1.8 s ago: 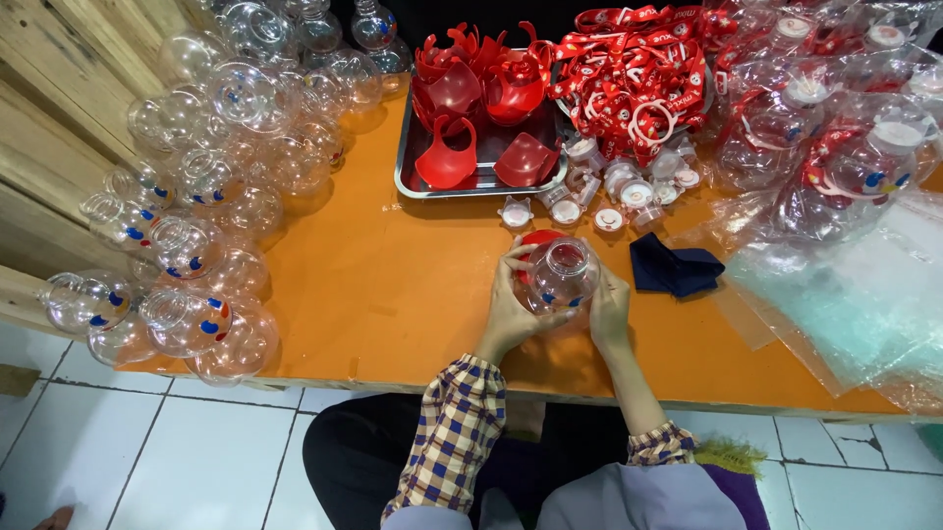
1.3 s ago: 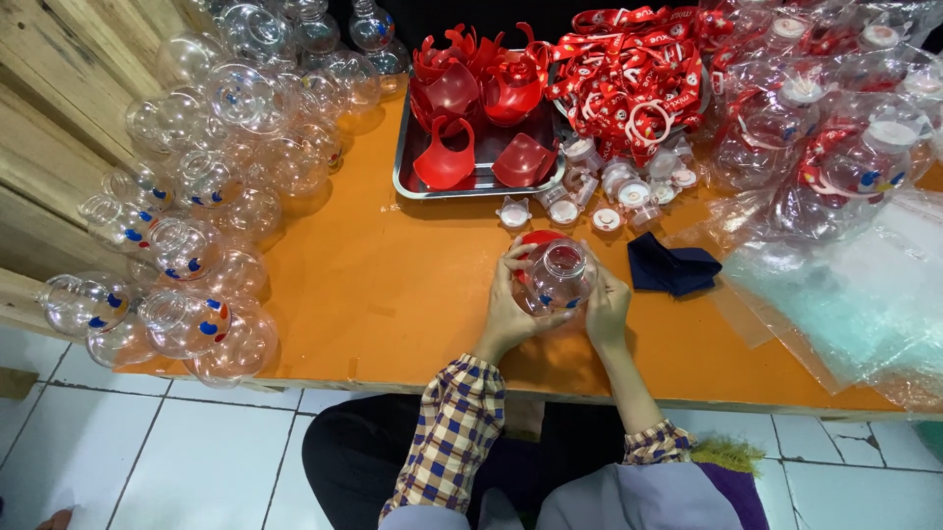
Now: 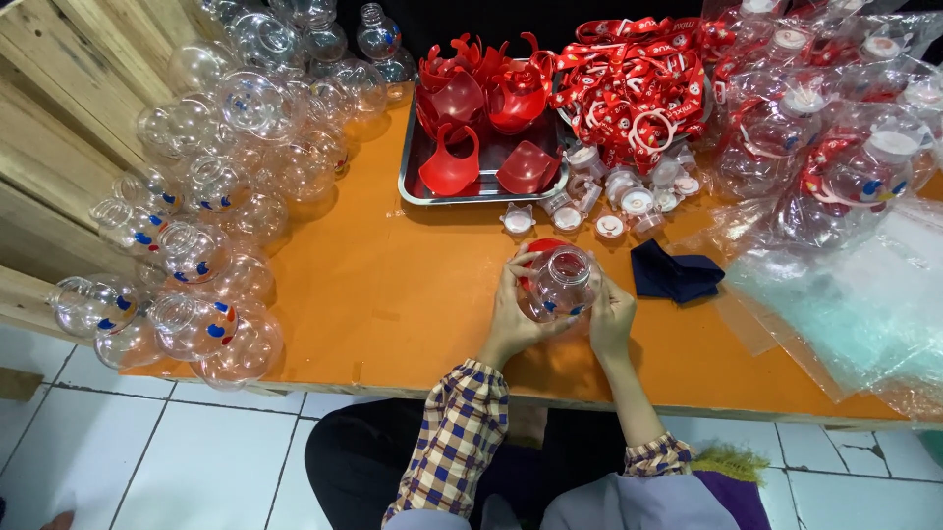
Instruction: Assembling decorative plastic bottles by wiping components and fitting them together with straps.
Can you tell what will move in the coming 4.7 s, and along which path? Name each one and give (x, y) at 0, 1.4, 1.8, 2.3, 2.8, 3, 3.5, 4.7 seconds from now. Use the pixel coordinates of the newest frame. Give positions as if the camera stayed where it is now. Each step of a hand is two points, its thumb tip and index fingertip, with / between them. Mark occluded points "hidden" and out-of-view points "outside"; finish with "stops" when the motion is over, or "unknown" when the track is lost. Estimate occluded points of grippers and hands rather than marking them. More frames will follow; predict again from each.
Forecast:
clear bottle with face and red collar: (561, 284) (554, 279) (532, 258) (536, 255) (538, 254) (538, 255) (531, 261) (537, 253)
white bottle cap: (610, 227) (610, 227) (610, 227) (604, 224) (602, 213) (582, 190) (534, 207) (619, 232)
left hand: (580, 325)/(538, 278) (573, 317)/(526, 259) (551, 286)/(506, 252) (551, 285)/(507, 245) (563, 291)/(507, 244) stops
right hand: (594, 266)/(574, 287) (601, 278)/(587, 265) (631, 183)/(631, 177) (593, 227)/(599, 211) (601, 230)/(603, 214) (588, 211)/(590, 185) (542, 236)/(531, 219) (615, 241)/(618, 225)

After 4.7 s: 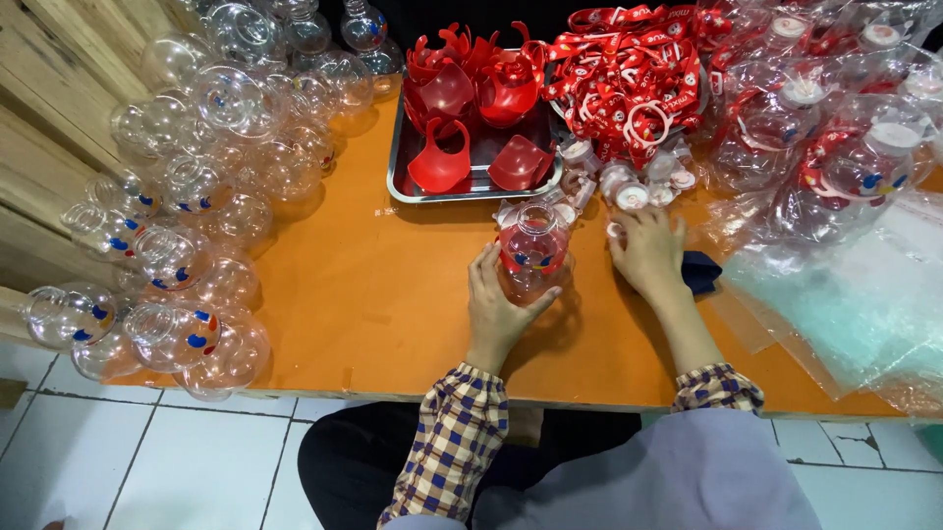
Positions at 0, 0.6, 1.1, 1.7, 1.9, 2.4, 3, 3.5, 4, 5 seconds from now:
white bottle cap: hidden hidden (592, 176) (537, 220) (538, 219) (540, 215) (607, 197) hidden hidden hidden
white bottle cap: hidden hidden hidden hidden hidden hidden (565, 233) (563, 231) (542, 201) (540, 222)
left hand: (560, 293)/(499, 245) (564, 299)/(506, 246) (562, 299)/(505, 247) (564, 301)/(505, 247) (565, 301)/(505, 247) (564, 299)/(505, 246) (541, 290)/(480, 244) (544, 290)/(484, 243) (560, 302)/(503, 247) (565, 304)/(507, 248)
right hand: (611, 238)/(614, 222) (573, 205)/(571, 191) (585, 186)/(596, 172) (535, 242)/(522, 215) (531, 240)/(524, 215) (525, 232)/(546, 213) (596, 222)/(599, 208) (568, 248)/(567, 233) (565, 218)/(558, 203) (542, 238)/(533, 219)

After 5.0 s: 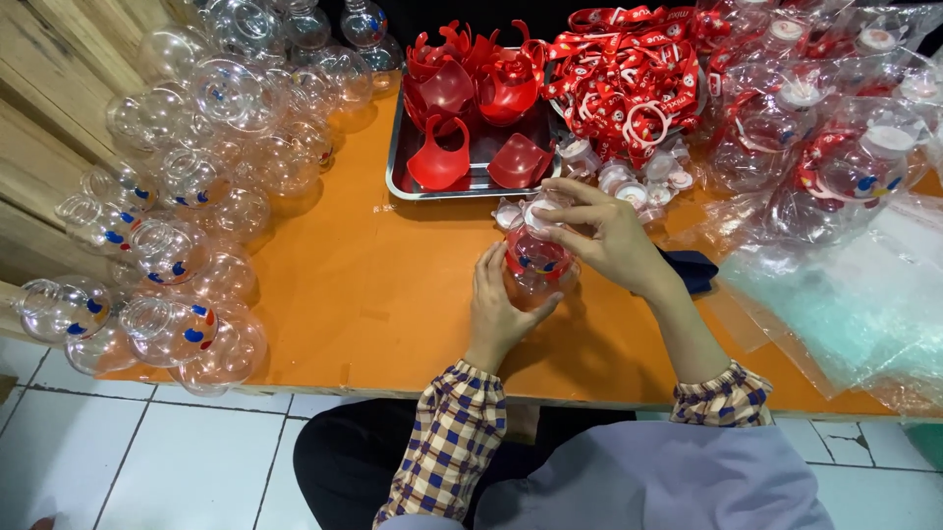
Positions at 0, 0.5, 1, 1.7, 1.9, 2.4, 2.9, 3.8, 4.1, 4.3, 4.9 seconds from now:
clear bottle with face and red collar: (536, 262) (536, 261) (512, 250) (512, 250) (517, 248) (533, 258) stops
white bottle cap: (541, 216) (541, 215) (584, 198) hidden hidden hidden hidden hidden hidden hidden hidden
white bottle cap: hidden hidden hidden hidden (555, 201) (559, 200) (542, 215) stops
left hand: (563, 300)/(506, 244) (565, 300)/(506, 244) (536, 287)/(477, 242) (538, 287)/(478, 240) (543, 291)/(485, 241) (556, 296)/(502, 242) (562, 299)/(506, 242) stops
right hand: (543, 233)/(533, 214) (542, 231)/(534, 212) (573, 208)/(577, 185) (538, 208)/(552, 184) (546, 211)/(561, 190) (556, 228)/(572, 184) (544, 234)/(530, 209) (523, 248)/(560, 215) (550, 229)/(539, 179) (537, 233)/(533, 210) (531, 224)/(562, 204)

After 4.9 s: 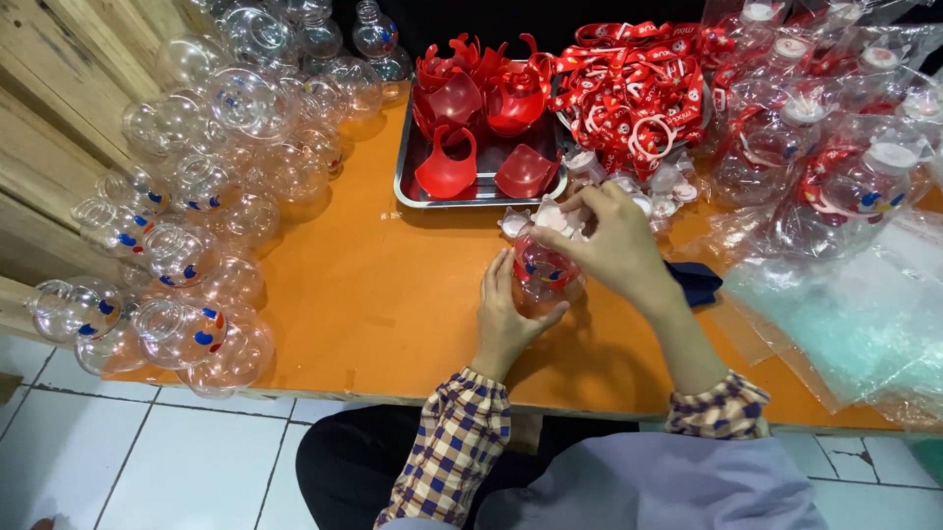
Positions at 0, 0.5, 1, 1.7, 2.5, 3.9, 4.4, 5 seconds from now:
clear bottle with face and red collar: (542, 271) (543, 270) (497, 262) (499, 261) (529, 273) (538, 273) (528, 276) (536, 273)
white bottle cap: (553, 221) (552, 223) (592, 184) hidden hidden hidden hidden hidden
left hand: (569, 309)/(513, 251) (569, 308)/(512, 252) (524, 300)/(461, 254) (524, 301)/(467, 254) (559, 309)/(504, 253) stops
right hand: (538, 234)/(569, 215) (551, 243)/(551, 218) (580, 197)/(600, 185) (531, 234)/(526, 226) (553, 250)/(542, 233) (543, 247)/(546, 204) (527, 248)/(551, 205) (539, 251)/(532, 200)

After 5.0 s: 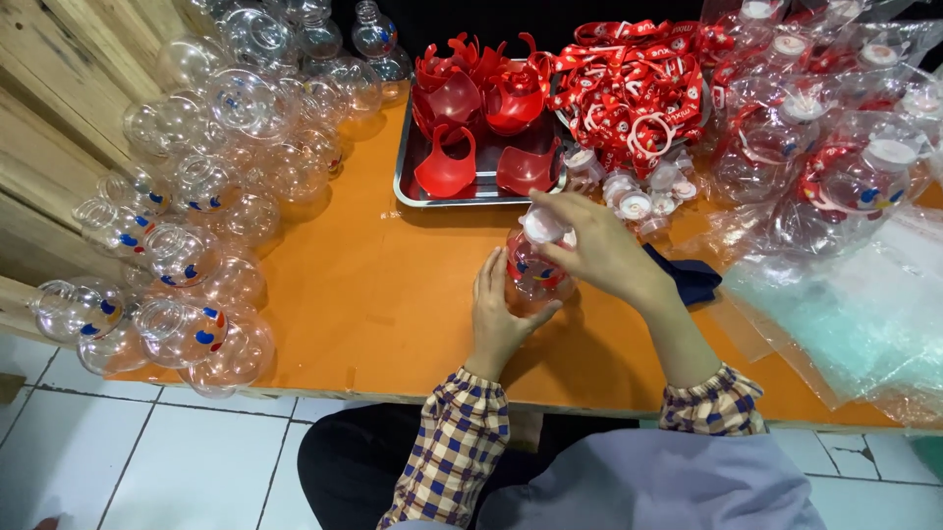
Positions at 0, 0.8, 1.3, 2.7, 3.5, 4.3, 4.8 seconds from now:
white bottle cap: (544, 225) (553, 216) (570, 232) hidden hidden hidden hidden
white bottle cap: hidden hidden hidden (580, 209) (553, 232) stops
left hand: (562, 307)/(507, 250) (557, 305)/(500, 252) (547, 302)/(484, 251) (565, 312)/(513, 252) stops
right hand: (537, 249)/(530, 198) (530, 218)/(570, 210) (561, 243)/(575, 209) (587, 185)/(580, 210) (554, 250)/(535, 231) (552, 259)/(555, 234) (546, 258)/(555, 240)

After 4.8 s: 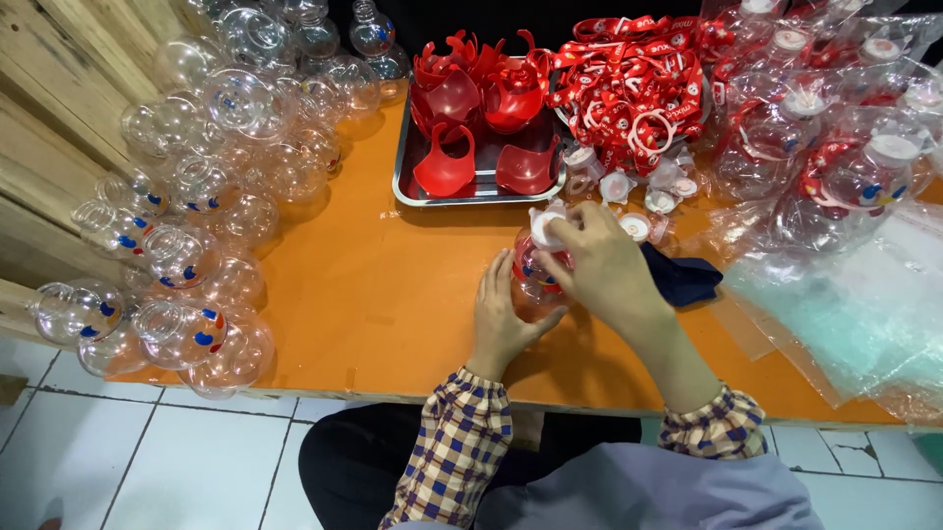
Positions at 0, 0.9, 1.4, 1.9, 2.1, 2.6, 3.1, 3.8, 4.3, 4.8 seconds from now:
clear bottle with face and red collar: (536, 272) (534, 278) (536, 275) (541, 270) (541, 270) (537, 269) (537, 268) (491, 239) (473, 232) (473, 232)
white bottle cap: (548, 228) (543, 233) (551, 227) (550, 228) (552, 226) (552, 226) (546, 222) (486, 190) (467, 186) (468, 187)
red strap with white ring: (653, 131) (653, 131) (653, 131) (653, 131) (653, 131) (653, 131) (653, 131) (653, 131) (653, 131) (683, 93)
left hand: (568, 313)/(514, 254) (569, 314)/(512, 252) (568, 314)/(513, 253) (568, 314)/(504, 251) (570, 313)/(505, 253) (572, 313)/(503, 256) (570, 310)/(506, 254) (523, 274)/(460, 230) (509, 263)/(444, 231) (513, 268)/(434, 228)
right hand: (545, 256)/(554, 238) (532, 258)/(556, 241) (532, 241)/(570, 238) (545, 253)/(544, 197) (544, 251)/(551, 200) (538, 251)/(556, 196) (530, 245)/(557, 185) (603, 238)/(609, 228) (622, 183)/(625, 168) (670, 116)/(682, 83)

